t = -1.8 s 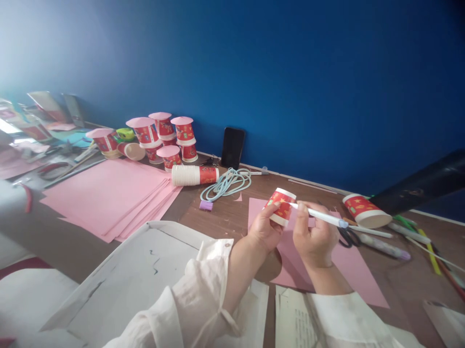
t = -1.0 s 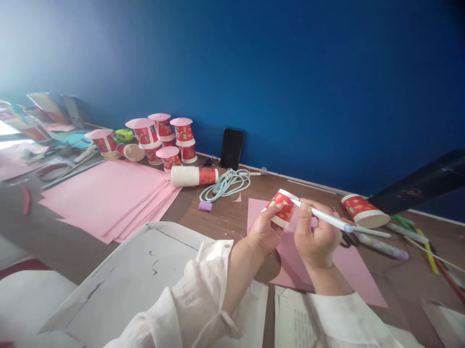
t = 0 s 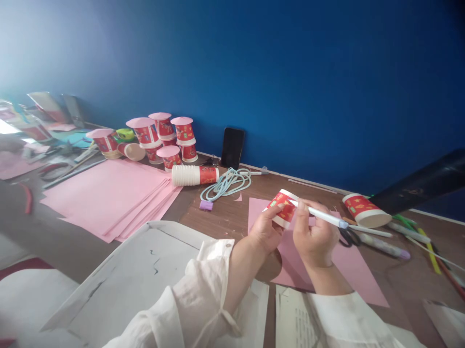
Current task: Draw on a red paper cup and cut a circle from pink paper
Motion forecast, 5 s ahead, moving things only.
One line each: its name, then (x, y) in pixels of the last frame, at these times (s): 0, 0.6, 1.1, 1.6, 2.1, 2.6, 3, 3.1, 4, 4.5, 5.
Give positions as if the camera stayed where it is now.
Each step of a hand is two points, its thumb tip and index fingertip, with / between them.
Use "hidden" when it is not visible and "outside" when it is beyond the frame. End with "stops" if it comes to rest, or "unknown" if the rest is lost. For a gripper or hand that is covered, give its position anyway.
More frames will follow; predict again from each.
white marker pen: (318, 214) (320, 214) (321, 213) (321, 212) (325, 213) (324, 213) (322, 212) (322, 212) (320, 212) (330, 215) (342, 220)
right hand: (301, 205)/(300, 201) (302, 205)/(301, 202) (302, 205)/(302, 202) (302, 205)/(301, 202) (305, 205)/(303, 200) (303, 205)/(303, 201) (302, 205)/(301, 202) (302, 205)/(301, 202) (301, 206)/(300, 205) (312, 204)/(311, 195) (327, 205)/(331, 193)

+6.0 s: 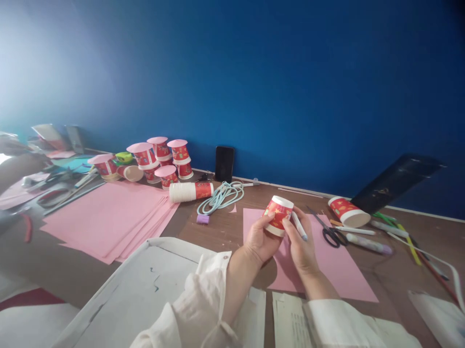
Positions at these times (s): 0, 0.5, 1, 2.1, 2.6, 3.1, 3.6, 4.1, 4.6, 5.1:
red paper cup: (278, 215) (279, 213) (293, 209) (283, 203) (280, 202) (287, 204) (281, 203) (282, 204) (282, 202) (289, 205)
white marker pen: (299, 225) (294, 226) (311, 226) (305, 224) (312, 227) (314, 228) (315, 237) (316, 236) (326, 236) (317, 231)
left hand: (275, 214)/(280, 209) (270, 209)/(280, 208) (278, 218)/(283, 217) (287, 219)/(288, 214) (286, 219)/(285, 217) (278, 216)/(280, 216) (274, 215)/(274, 215) (271, 215)/(273, 215) (271, 215)/(273, 216) (278, 217)/(277, 220)
right hand: (286, 219)/(291, 207) (278, 223)/(287, 207) (297, 217)/(295, 211) (295, 216)/(295, 205) (293, 216)/(290, 213) (296, 216)/(296, 215) (302, 226)/(303, 214) (303, 227)/(303, 216) (315, 221)/(313, 216) (305, 216)/(304, 214)

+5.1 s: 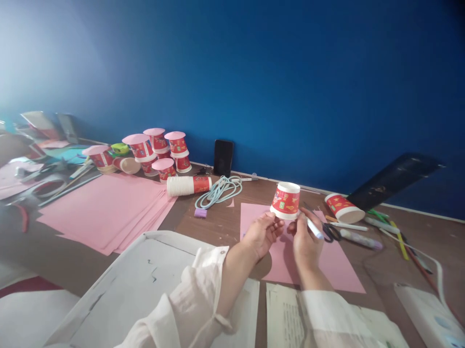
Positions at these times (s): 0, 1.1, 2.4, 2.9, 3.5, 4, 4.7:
red paper cup: (286, 201) (275, 200) stops
white marker pen: (312, 226) (299, 232) stops
right hand: (301, 212)/(300, 209) (287, 222)/(288, 215) stops

